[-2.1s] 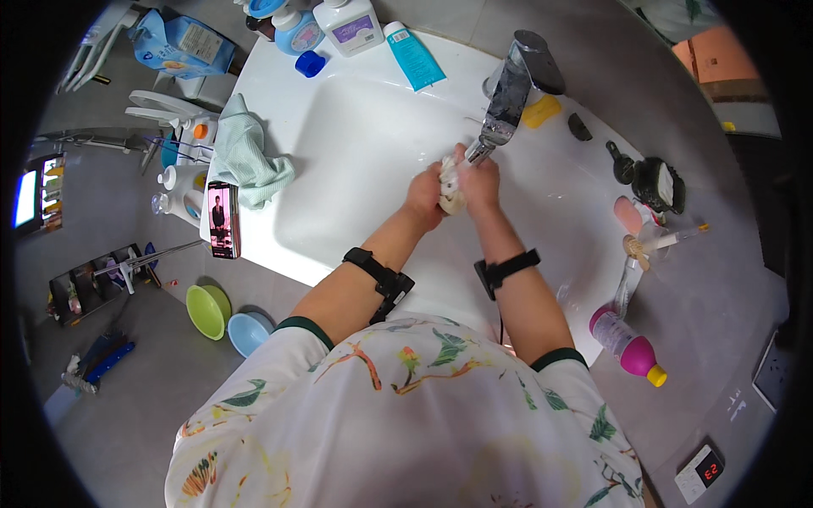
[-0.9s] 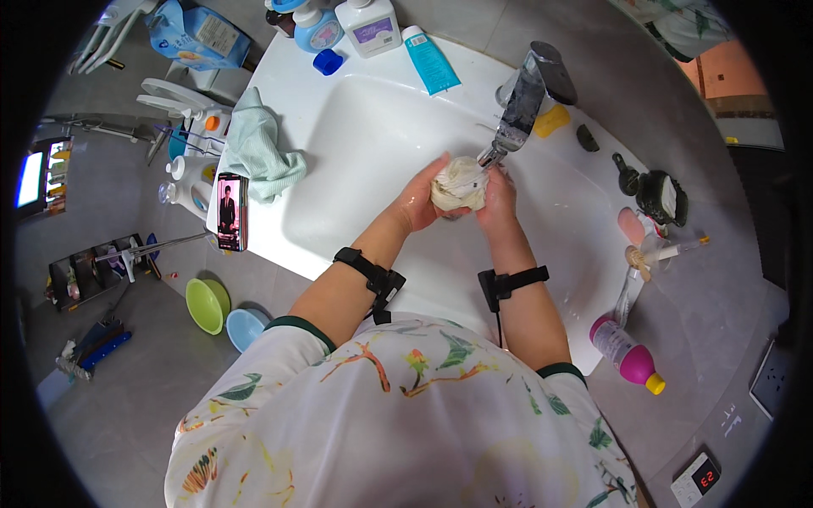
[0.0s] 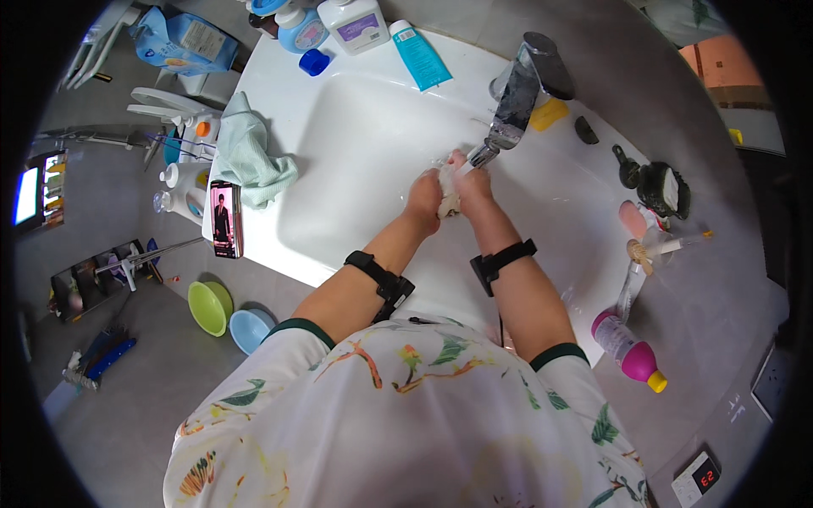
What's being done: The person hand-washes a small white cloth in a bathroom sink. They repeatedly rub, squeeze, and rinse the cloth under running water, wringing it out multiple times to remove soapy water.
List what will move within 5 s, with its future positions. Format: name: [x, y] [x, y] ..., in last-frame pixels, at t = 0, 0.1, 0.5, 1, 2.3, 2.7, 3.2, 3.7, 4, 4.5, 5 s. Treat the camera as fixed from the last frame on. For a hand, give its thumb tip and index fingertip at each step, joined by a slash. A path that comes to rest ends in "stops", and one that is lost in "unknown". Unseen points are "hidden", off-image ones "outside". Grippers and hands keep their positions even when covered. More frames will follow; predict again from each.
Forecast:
small white cloth: [448, 190] [439, 185] [445, 175] [440, 168] [377, 166] [394, 179] [420, 191] [436, 187] [450, 188] [441, 194] [433, 201]
left hand: [433, 167]/[446, 168] [433, 162]/[449, 162] [441, 150]/[460, 155] [432, 138]/[457, 145] [348, 151]/[362, 151] [368, 161]/[384, 162] [399, 164]/[412, 171] [388, 186]/[395, 169] [377, 191]/[388, 174] [389, 192]/[403, 168] [430, 202]/[422, 185]
right hand: [452, 155]/[448, 163] [444, 161]/[447, 158] [458, 155]/[459, 153] [441, 177]/[450, 164] [450, 201]/[455, 213] [453, 204]/[456, 213] [439, 183]/[431, 187] [473, 187]/[485, 174] [492, 189]/[501, 173] [475, 197]/[488, 179] [444, 205]/[442, 175]

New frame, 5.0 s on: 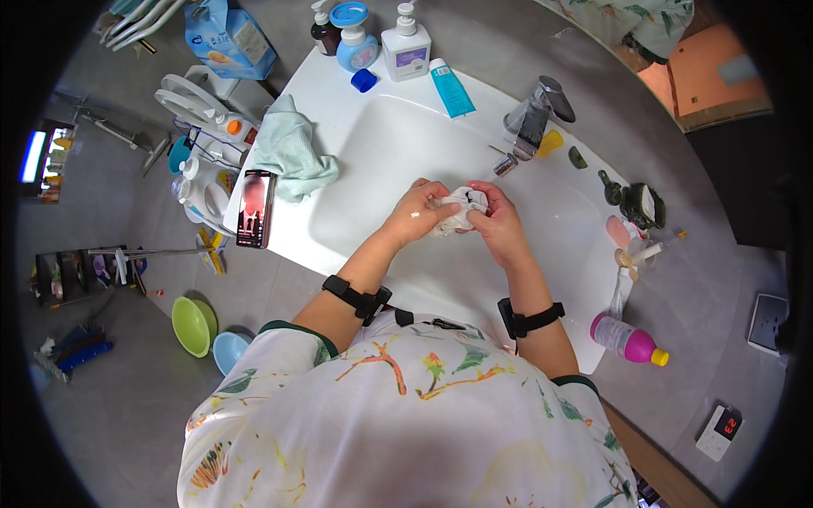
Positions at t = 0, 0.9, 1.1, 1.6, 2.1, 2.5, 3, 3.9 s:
left hand: [458, 208]/[449, 196] [449, 191]/[451, 193] [448, 184]/[453, 188] [446, 190]/[447, 189] [451, 194]/[454, 193] [442, 185]/[445, 187] [439, 212]/[455, 178] [397, 166]/[397, 138]
right hand: [470, 211]/[469, 187] [482, 197]/[472, 196] [501, 191]/[481, 196] [485, 191]/[482, 192] [481, 199]/[482, 192] [490, 200]/[494, 209] [447, 218]/[450, 202] [462, 223]/[445, 207]

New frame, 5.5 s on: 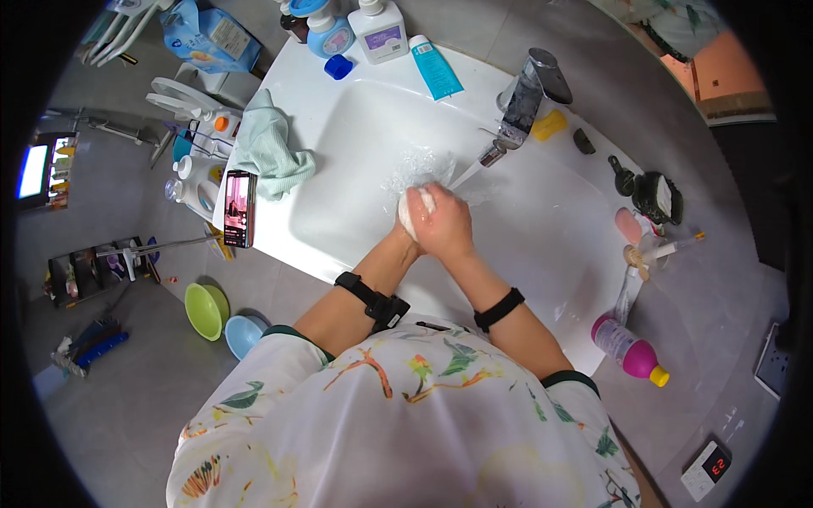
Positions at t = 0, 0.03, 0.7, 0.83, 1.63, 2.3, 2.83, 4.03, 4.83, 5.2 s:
small white cloth: [412, 210] [414, 208] [441, 198] [433, 188] [453, 218] [432, 194] [446, 209] [438, 210] [443, 201] [445, 208]
left hand: [433, 186]/[446, 187] [436, 187]/[448, 189] [425, 181]/[408, 187] [422, 168]/[431, 179] [441, 187]/[454, 196] [422, 172]/[428, 183] [437, 177]/[450, 186] [438, 182]/[448, 188] [414, 197]/[393, 196] [420, 200]/[399, 194]
right hand: [410, 198]/[419, 194] [417, 188]/[426, 190] [454, 218]/[451, 202] [427, 217]/[424, 205] [444, 182]/[448, 193] [431, 214]/[422, 204] [442, 176]/[445, 179] [438, 178]/[443, 185] [501, 189]/[511, 166] [535, 120]/[562, 94]

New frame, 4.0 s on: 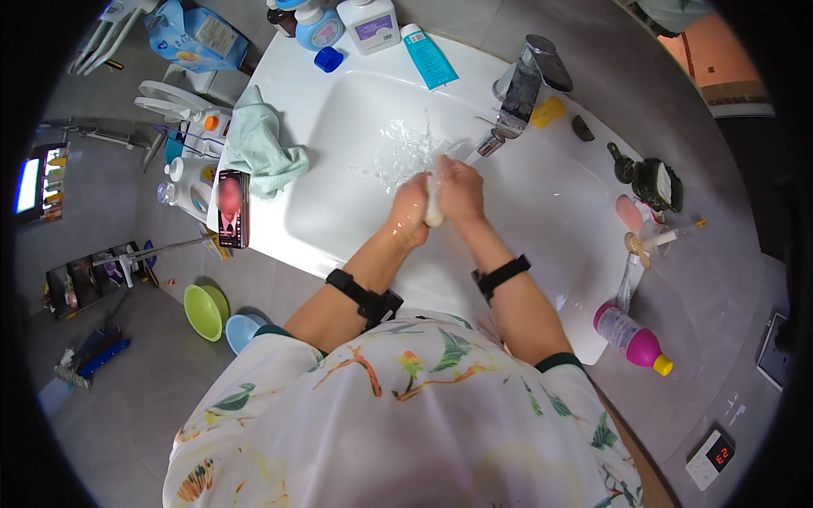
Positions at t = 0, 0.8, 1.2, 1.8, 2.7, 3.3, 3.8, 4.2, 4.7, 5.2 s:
small white cloth: [433, 202] [437, 191] [440, 199] [428, 197] [444, 195] [424, 192] [429, 209] [426, 186] [426, 199] [444, 199]
left hand: [432, 173]/[442, 179] [408, 190]/[387, 189] [414, 192]/[392, 186] [414, 182]/[397, 182] [414, 181]/[408, 181] [413, 158]/[432, 168] [425, 175]/[432, 183] [397, 182]/[384, 179] [421, 161]/[437, 169] [429, 175]/[435, 183]
right hand: [431, 169]/[436, 176] [496, 177]/[505, 153] [529, 107]/[556, 78] [447, 196]/[458, 184] [457, 176]/[465, 175] [411, 237]/[400, 214] [428, 176]/[427, 183] [448, 223]/[451, 200] [413, 211]/[437, 179] [442, 165]/[437, 182]

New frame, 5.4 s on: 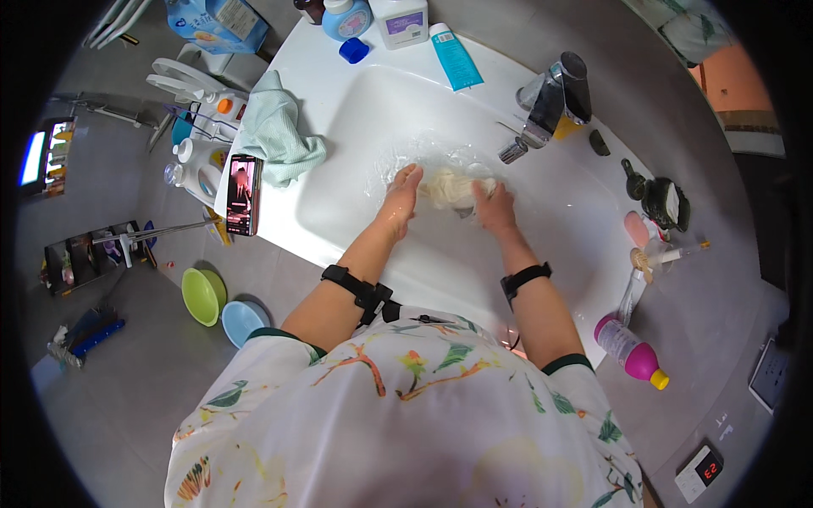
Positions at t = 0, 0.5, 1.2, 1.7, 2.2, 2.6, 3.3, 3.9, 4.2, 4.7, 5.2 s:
small white cloth: [448, 189] [444, 189] [448, 196] [442, 198] [451, 204] [458, 212] [409, 209] [461, 225] [456, 193] [462, 209] [464, 230]
left hand: [422, 171]/[416, 171] [435, 157]/[448, 167] [447, 164]/[457, 178] [417, 184]/[403, 176] [445, 173]/[459, 188] [455, 184]/[468, 204] [417, 201]/[426, 197] [472, 222]/[478, 227] [477, 237]/[470, 235] [474, 212]/[482, 214] [489, 245]/[486, 239]
right hand: [472, 191]/[485, 187] [439, 211]/[429, 197] [449, 163]/[446, 172] [471, 225]/[472, 205] [457, 208]/[450, 192] [469, 191]/[460, 185] [460, 207]/[464, 204] [455, 188]/[457, 183] [443, 194]/[454, 183] [501, 173]/[464, 170] [447, 158]/[451, 189]

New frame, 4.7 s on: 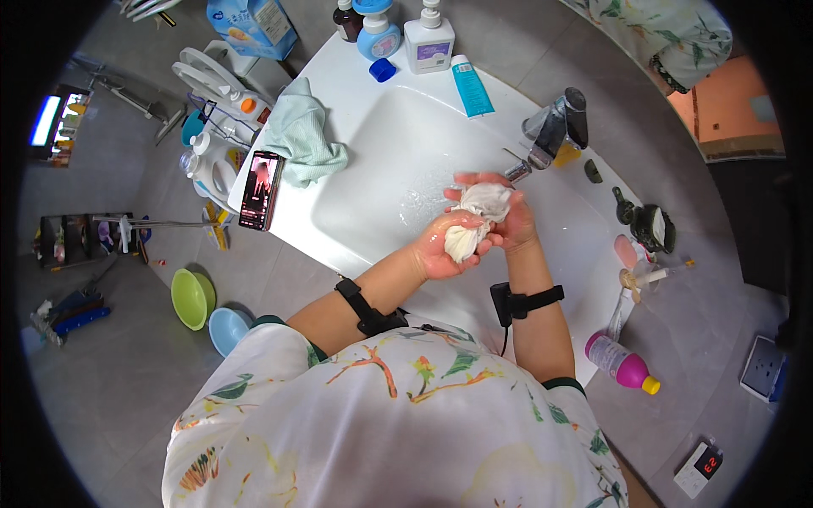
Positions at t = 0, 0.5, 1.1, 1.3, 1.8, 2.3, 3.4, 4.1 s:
small white cloth: [475, 218] [473, 241] [467, 230] [464, 231] [461, 235] [463, 228] [430, 203] [430, 209]
left hand: [484, 223]/[490, 227] [494, 256]/[491, 251] [480, 236]/[466, 228] [474, 236]/[461, 229] unknown
right hand: [513, 186]/[480, 183] [463, 174]/[464, 203] [478, 172]/[470, 195] [477, 177]/[468, 197] [476, 191]/[462, 208] [478, 186]/[465, 205] [526, 177]/[517, 177] [471, 221]/[476, 225]

